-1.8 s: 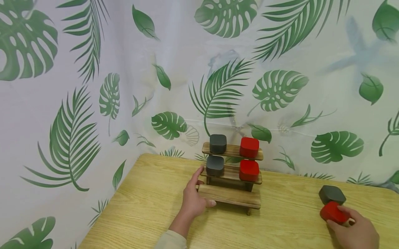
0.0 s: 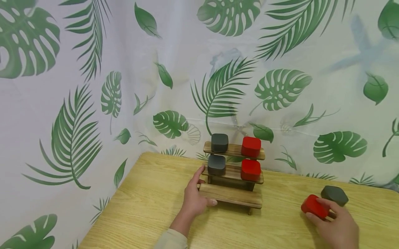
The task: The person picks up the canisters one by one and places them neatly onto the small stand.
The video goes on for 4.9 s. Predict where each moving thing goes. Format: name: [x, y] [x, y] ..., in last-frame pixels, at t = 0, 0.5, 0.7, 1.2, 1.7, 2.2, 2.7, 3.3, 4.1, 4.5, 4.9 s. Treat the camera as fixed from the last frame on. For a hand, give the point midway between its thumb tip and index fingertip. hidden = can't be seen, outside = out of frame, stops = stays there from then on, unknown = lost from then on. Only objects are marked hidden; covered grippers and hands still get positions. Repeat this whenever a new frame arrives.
red square canister: [315, 207] [304, 206] [300, 204] [287, 202] [277, 200] [267, 198] [255, 197] [246, 195] [233, 192] [228, 190] [221, 188]
right hand: [308, 198] [299, 197] [295, 197] [284, 195] [274, 194] [266, 192] [254, 190] [245, 190] [234, 187] [229, 185] [223, 183]

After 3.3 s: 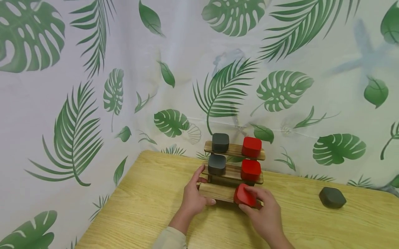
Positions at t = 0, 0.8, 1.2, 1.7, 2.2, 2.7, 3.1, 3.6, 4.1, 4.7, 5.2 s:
red square canister: [245, 195] [233, 192] [228, 190] [220, 188] [217, 188] stops
right hand: [245, 190] [234, 187] [229, 185] [223, 183] [220, 183] [220, 182] [222, 184] [234, 188] [245, 188] [263, 185] [284, 186]

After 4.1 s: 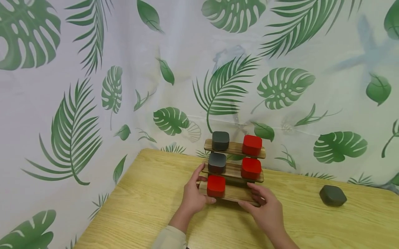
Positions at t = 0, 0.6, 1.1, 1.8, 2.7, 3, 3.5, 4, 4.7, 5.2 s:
right hand: [245, 186] [263, 183] [285, 184] [308, 184] [325, 185] [325, 183] [324, 184] [324, 184] [322, 184] [320, 183]

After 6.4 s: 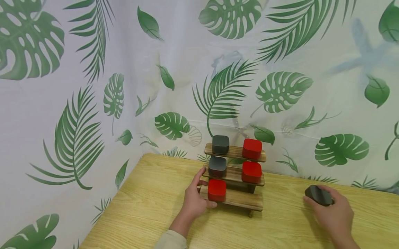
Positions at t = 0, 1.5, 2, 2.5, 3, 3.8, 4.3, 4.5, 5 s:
dark gray hexagonal canister: [319, 196] [301, 196] [297, 196] [286, 197] [281, 198] [270, 202] [266, 200] [265, 199] [258, 196]
right hand: [309, 185] [293, 186] [288, 186] [279, 188] [274, 189] [264, 192] [260, 190] [259, 189] [252, 188]

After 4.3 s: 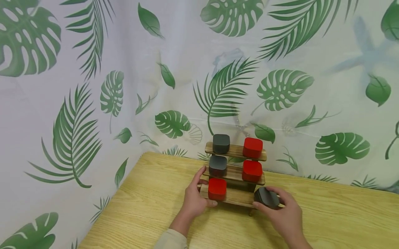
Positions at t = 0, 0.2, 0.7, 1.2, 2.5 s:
dark gray hexagonal canister: [266, 198] [266, 197] [259, 194] [256, 195] [250, 195]
right hand: [261, 188] [260, 187] [252, 186] [251, 187] [245, 189]

